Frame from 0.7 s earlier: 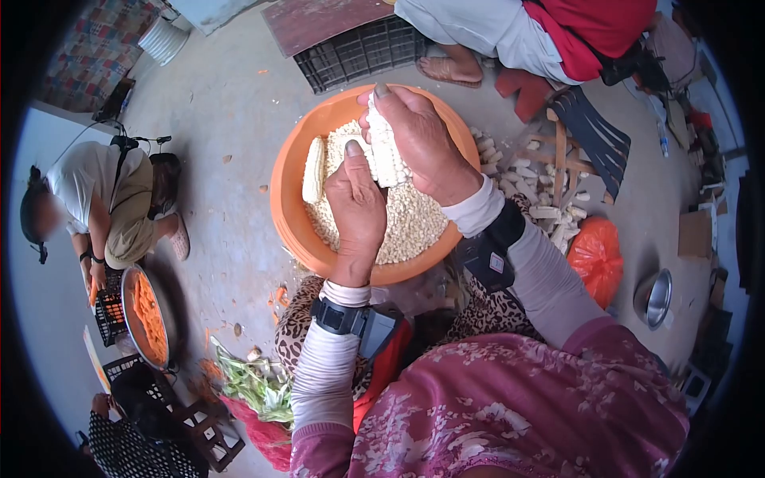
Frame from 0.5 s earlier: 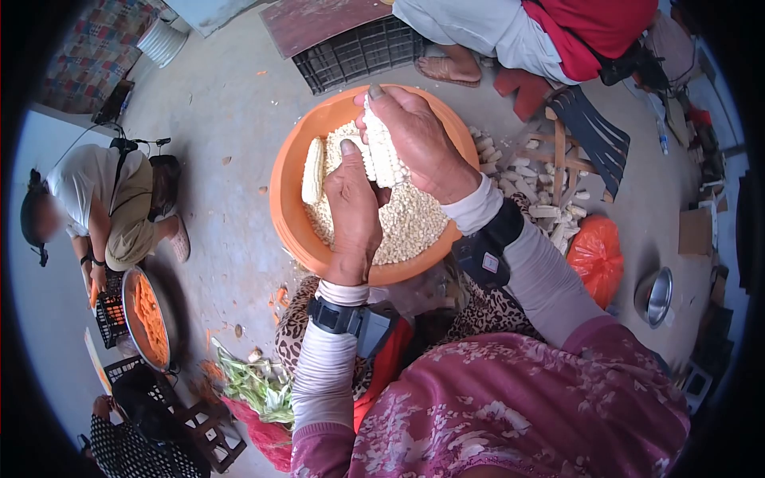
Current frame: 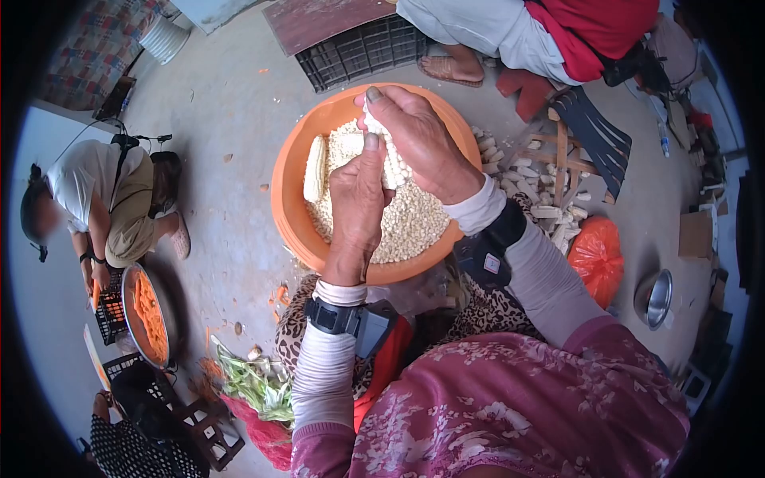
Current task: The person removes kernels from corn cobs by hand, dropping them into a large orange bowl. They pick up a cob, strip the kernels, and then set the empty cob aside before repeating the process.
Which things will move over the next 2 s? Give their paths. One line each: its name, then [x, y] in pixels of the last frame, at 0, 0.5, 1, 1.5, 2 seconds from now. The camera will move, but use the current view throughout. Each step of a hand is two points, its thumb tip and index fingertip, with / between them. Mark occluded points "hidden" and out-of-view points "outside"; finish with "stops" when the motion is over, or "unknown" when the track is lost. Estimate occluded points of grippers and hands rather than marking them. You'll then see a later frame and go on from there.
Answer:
left hand: [372, 134]/[394, 173] [347, 127]/[381, 151] [376, 140]/[387, 170] [351, 134]/[375, 156] [353, 137]/[373, 151]

